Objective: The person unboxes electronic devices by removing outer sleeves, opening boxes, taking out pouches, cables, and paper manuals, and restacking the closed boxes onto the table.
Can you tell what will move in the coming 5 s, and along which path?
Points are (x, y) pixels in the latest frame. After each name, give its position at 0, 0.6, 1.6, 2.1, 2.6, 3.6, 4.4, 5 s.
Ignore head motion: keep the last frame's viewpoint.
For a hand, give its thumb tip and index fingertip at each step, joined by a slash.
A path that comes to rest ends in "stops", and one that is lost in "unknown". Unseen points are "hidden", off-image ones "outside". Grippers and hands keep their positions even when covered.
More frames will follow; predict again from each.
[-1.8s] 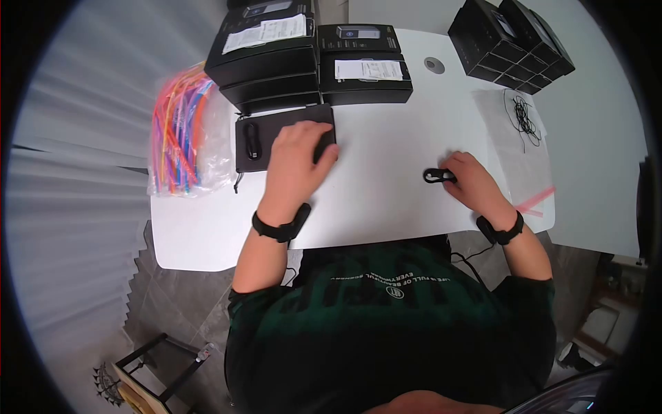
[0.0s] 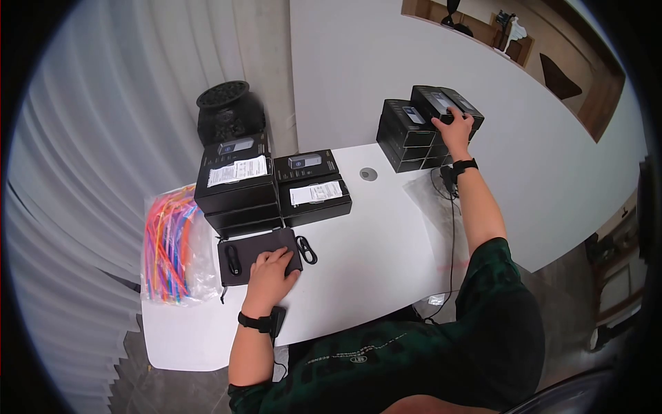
black product box: (439, 107) (384, 246) (367, 297) (374, 294) (364, 295) (384, 296) (364, 305) (360, 305)
black printed box sleeve: (439, 102) (380, 244) (355, 300) (298, 316) (227, 328) stops
left hand: (296, 274)/(290, 254) (309, 279)/(312, 265) (316, 321)/(312, 308) (262, 333)/(258, 311) (226, 332)/(197, 308) (296, 337)/(240, 284) (330, 324)/(332, 310) (334, 331)/(321, 280)
right hand: (435, 120)/(450, 109) (417, 277)/(421, 243) (398, 318)/(386, 274) (402, 313)/(390, 270) (395, 312)/(386, 264) (399, 312)/(388, 277) (397, 313)/(390, 309) (398, 293)/(390, 280)

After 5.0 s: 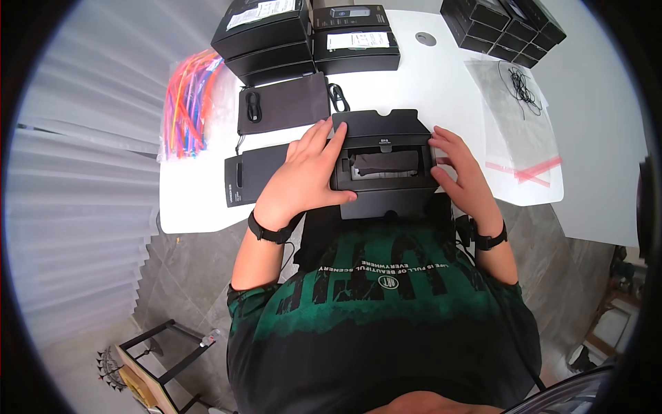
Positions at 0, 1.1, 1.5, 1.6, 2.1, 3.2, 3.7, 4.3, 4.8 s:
dark gray drawstring pouch: (386, 162) (364, 165) (367, 166) (369, 161) (373, 137) (318, 114) (271, 54) (319, 22) (397, 62)
left hand: (349, 196)/(344, 128) (346, 195)/(343, 128) (349, 197)/(340, 127) (350, 197)/(340, 127) (365, 153)/(357, 143) (246, 154)/(264, 127) (237, 135)/(267, 95) (270, 135)/(278, 141) (320, 18)/outside
right hand: (436, 170)/(429, 149) (363, 196)/(383, 183) (364, 198)/(390, 178) (373, 189)/(387, 171) (423, 144)/(390, 130) (366, 52)/(359, 75) (207, 14)/(234, 3) outside outside

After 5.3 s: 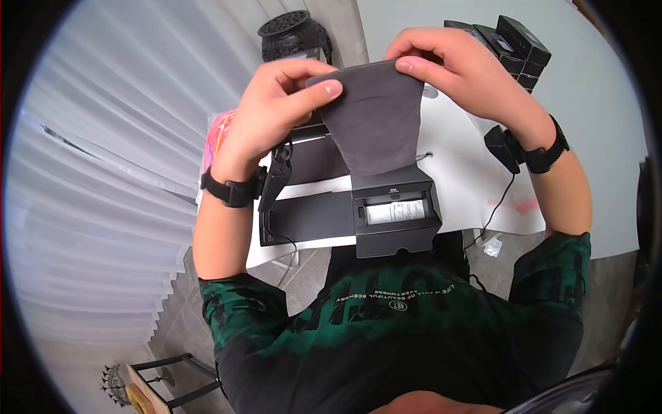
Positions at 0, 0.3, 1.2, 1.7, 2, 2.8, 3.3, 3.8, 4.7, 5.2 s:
dark gray drawstring pouch: (374, 116) (389, 104) (384, 107) (391, 112) (383, 87) (377, 144) (379, 151) stops
left hand: (342, 77)/(345, 82) (382, 64)/(370, 75) (326, 71)/(333, 71) (379, 60)/(367, 38) (358, 135)/(365, 126) (339, 141)/(341, 130) (341, 150)/(340, 134) (352, 127)/(361, 124) (358, 141)/(355, 134) (333, 253)/(333, 242)
right hand: (403, 64)/(400, 64) (405, 50)/(391, 34) (447, 136)/(439, 128) (397, 63)/(369, 27) (395, 28)/(377, 25) (414, 144)/(405, 136) (420, 152)/(414, 146) (423, 148)/(417, 141) (424, 149)/(419, 142) (431, 154)/(429, 144)

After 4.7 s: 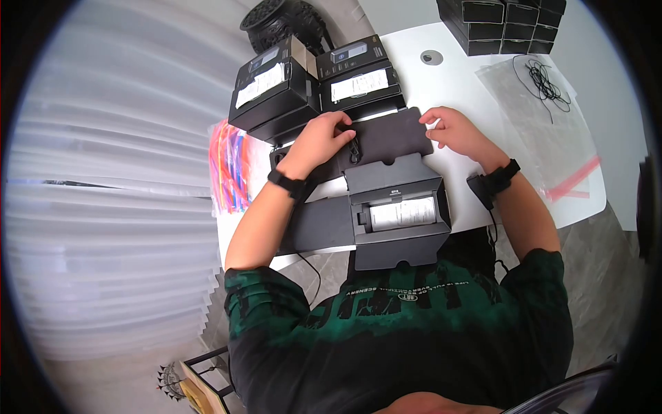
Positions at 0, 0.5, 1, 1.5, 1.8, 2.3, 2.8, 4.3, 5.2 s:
black product box: (399, 211) (399, 211) (398, 213) (390, 217) (393, 209) (393, 208) (392, 209) (375, 230) (375, 230)
white paper manual and card: (402, 213) (402, 213) (402, 213) (402, 213) (390, 210) (389, 210) (388, 213) (367, 235) (337, 218)
left hand: (350, 137)/(346, 128) (330, 270)/(329, 258) (352, 267)/(341, 244) (349, 273)/(341, 254) (367, 262)/(365, 234) (365, 259)/(366, 233) (366, 253)/(367, 229) (354, 269)/(346, 270) (338, 249)/(328, 229)
right hand: (429, 133)/(423, 125) (436, 142)/(433, 129) (430, 204)/(426, 165) (417, 226)/(401, 222) (409, 216)/(403, 214) (386, 232)/(397, 226) (381, 247)/(393, 221) (342, 244)/(329, 243) (353, 242)/(357, 234)

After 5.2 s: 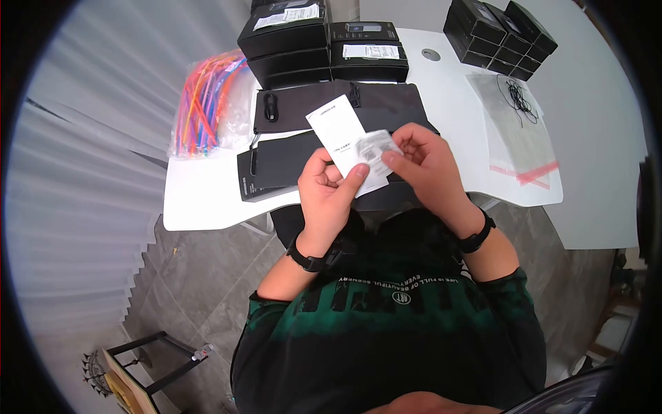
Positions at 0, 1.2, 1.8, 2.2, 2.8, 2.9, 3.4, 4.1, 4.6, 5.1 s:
black product box: (398, 171) (398, 171) (398, 171) (398, 171) (400, 154) (400, 151) (398, 148) (402, 154) (404, 144) (399, 150)
white paper manual and card: (350, 145) (355, 147) (359, 150) (464, 119) (447, 104) (460, 113) (431, 120) (432, 129) (492, 105) (408, 157)
left hand: (360, 167)/(350, 146) (353, 165)/(312, 127) (353, 173)/(312, 128) (341, 218)/(328, 187) (352, 199)/(305, 162) (352, 195)/(312, 157) (358, 178)/(318, 158) (354, 171)/(349, 137) (370, 179)/(376, 157) (381, 184)/(378, 161)
right hand: (383, 157)/(387, 151) (382, 169)/(388, 156) (388, 172)/(385, 165) (475, 134)/(457, 115) (463, 120)/(446, 103) (471, 130)/(454, 110) (450, 129)/(435, 117) (452, 138)/(436, 124) (499, 121)/(489, 102) (425, 147)/(423, 140)

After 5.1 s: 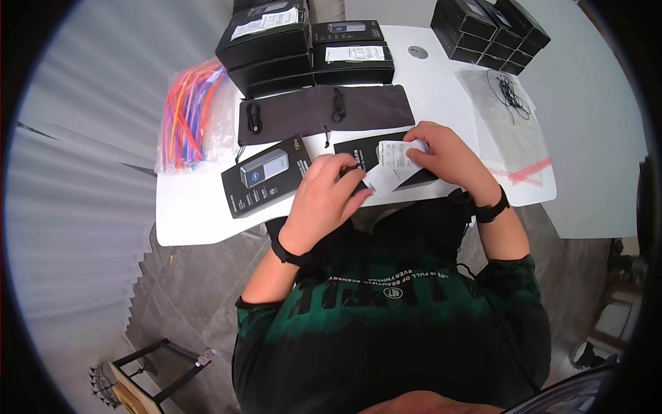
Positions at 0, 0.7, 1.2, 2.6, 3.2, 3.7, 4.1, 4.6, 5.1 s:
black product box: (385, 160) (387, 162) (386, 159) (383, 160) (381, 162) (378, 164) (382, 138) (359, 39) (352, 43)
white paper manual and card: (394, 168) (395, 163) (391, 163) (390, 163) (386, 162) (385, 161) (392, 129) (361, 29) (351, 34)
left hand: (367, 196)/(362, 174) (372, 179)/(375, 159) (375, 182)/(373, 162) (371, 182)/(366, 163) (367, 181)/(362, 165) (357, 197)/(357, 153) (350, 167)/(353, 111) (254, 223)/(237, 162) (252, 218)/(245, 157)
right hand: (411, 156)/(410, 148) (416, 154)/(407, 137) (434, 152)/(432, 139) (421, 171)/(415, 152) (420, 172)/(408, 161) (419, 186)/(394, 141) (431, 158)/(411, 107) (395, 51)/(379, 17) (382, 55)/(367, 25)

